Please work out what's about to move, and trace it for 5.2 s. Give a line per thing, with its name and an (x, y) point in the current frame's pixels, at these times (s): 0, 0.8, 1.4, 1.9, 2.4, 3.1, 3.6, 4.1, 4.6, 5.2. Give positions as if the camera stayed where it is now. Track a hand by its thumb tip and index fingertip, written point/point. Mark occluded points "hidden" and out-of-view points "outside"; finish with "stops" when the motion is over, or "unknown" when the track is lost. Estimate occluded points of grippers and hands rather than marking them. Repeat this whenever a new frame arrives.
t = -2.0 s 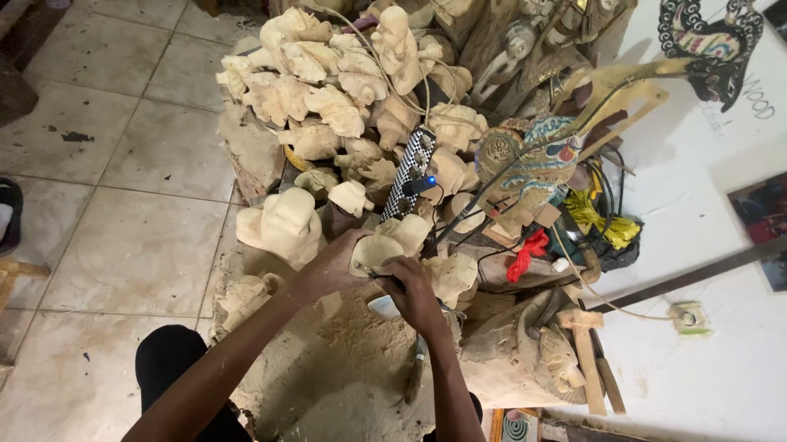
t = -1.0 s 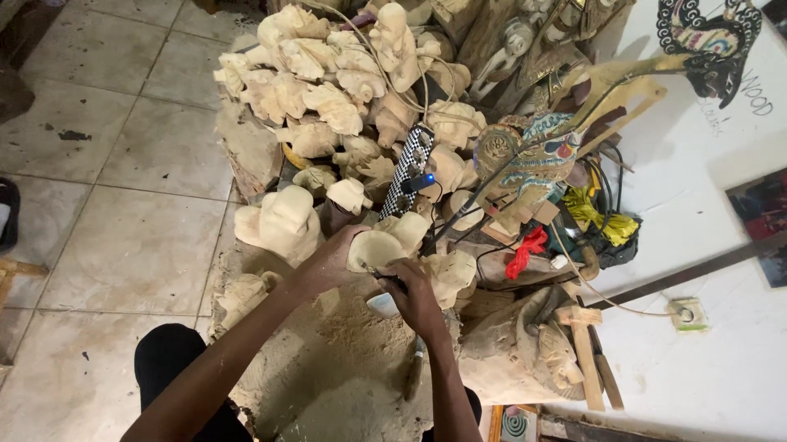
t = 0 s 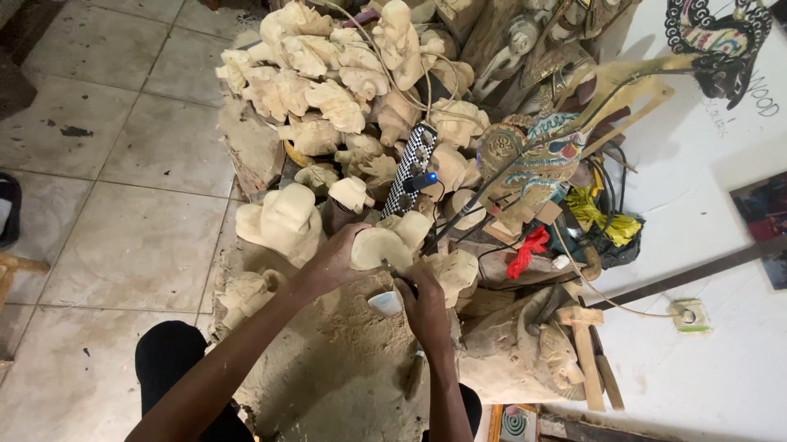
right hand: (397, 277)/(397, 275) (412, 273)/(413, 271) (404, 271)/(403, 271) (399, 270)/(400, 270) (392, 273)/(393, 273) (396, 273)/(397, 271) (403, 273)/(406, 265) (397, 275)/(400, 275) (392, 277)/(394, 275) (388, 275)/(389, 276)

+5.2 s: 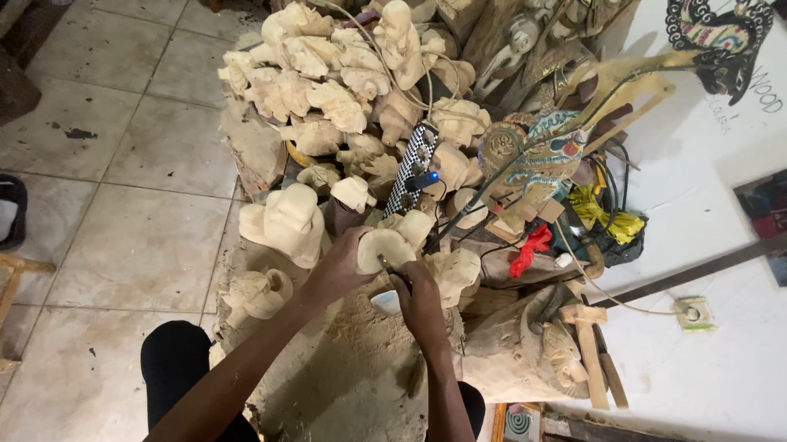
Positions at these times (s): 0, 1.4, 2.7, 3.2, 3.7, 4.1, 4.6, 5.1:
small dark carving knife: (391, 270) (383, 274) (391, 255) (409, 254) (410, 254) (403, 251) (389, 258) (384, 261)
right hand: (391, 274)/(392, 275) (380, 279)/(384, 277) (387, 261)/(389, 258) (402, 249)/(403, 245) (404, 251)/(405, 247) (399, 251)/(399, 248) (384, 257)/(386, 257) (381, 263)/(385, 263)

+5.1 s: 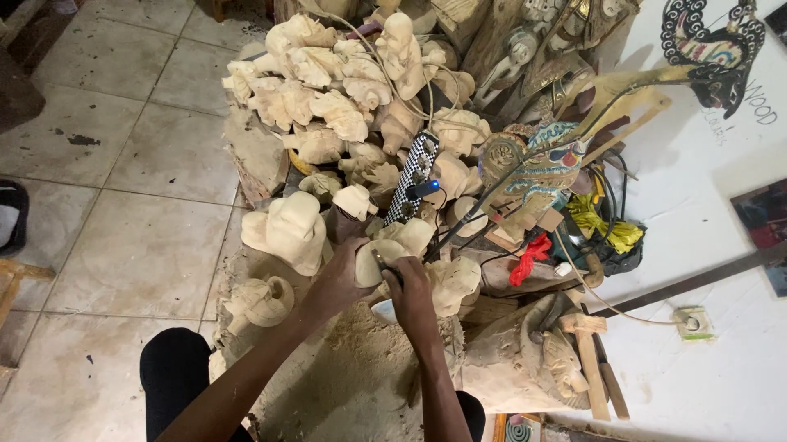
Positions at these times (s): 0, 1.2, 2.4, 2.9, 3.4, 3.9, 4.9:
small dark carving knife: (385, 268) (393, 260) (391, 265) (392, 264) (398, 263) (403, 267) (395, 282)
left hand: (378, 288)/(368, 238) (386, 284)/(376, 237) (386, 284)/(378, 238) (388, 285)/(378, 238) (390, 284)/(380, 235) (390, 282)/(380, 233) (390, 283)/(387, 236)
right hand: (382, 269)/(386, 270) (391, 264)/(393, 259) (390, 263)/(391, 263) (390, 262)/(392, 263) (395, 262)/(395, 263) (400, 265)/(402, 268) (393, 287)/(392, 288)

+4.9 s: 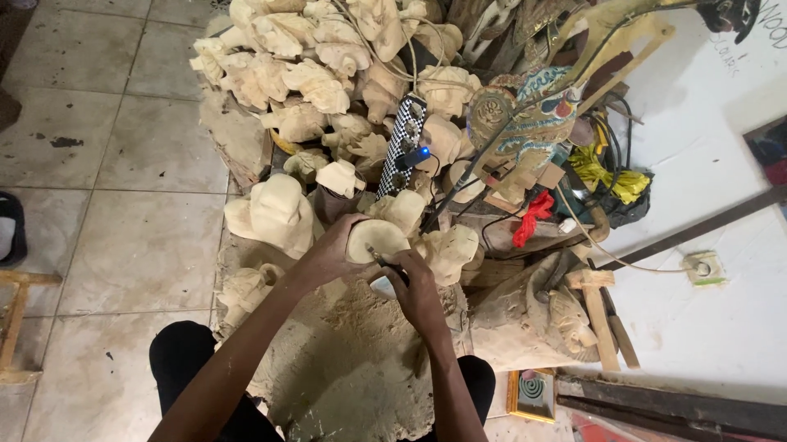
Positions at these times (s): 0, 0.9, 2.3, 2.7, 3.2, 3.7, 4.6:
small dark carving knife: (384, 262) (381, 260) (377, 259) (375, 264) (382, 250) (410, 244) (378, 257)
right hand: (382, 267)/(381, 267) (379, 262)/(381, 256) (375, 265)/(376, 261) (374, 268)/(375, 262) (379, 253)/(382, 252) (405, 241)/(408, 239) (374, 261)/(376, 261)

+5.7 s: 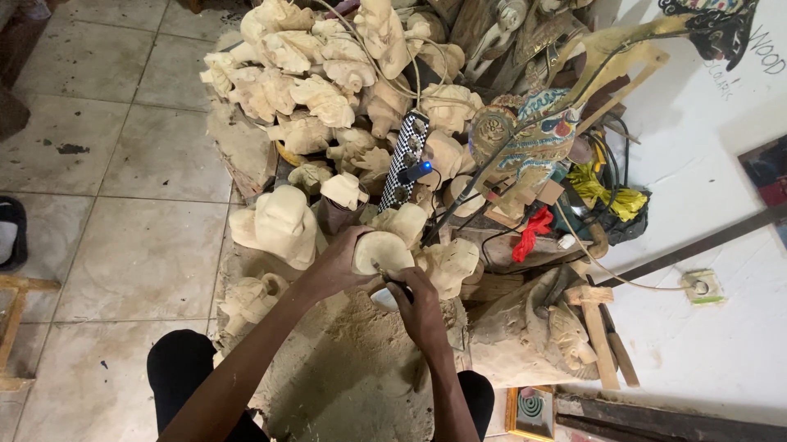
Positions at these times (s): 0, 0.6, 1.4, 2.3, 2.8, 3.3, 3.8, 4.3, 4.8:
small dark carving knife: (387, 277) (375, 279) (376, 271) (378, 271) (398, 265) (411, 268) (400, 271) (388, 274) (405, 267)
right hand: (388, 282)/(389, 280) (372, 283)/(374, 280) (371, 274)/(375, 273) (372, 277)/(377, 274) (394, 270)/(398, 265) (412, 270)/(414, 264) (397, 276)/(401, 272) (387, 280)/(389, 279) (402, 272)/(407, 269)

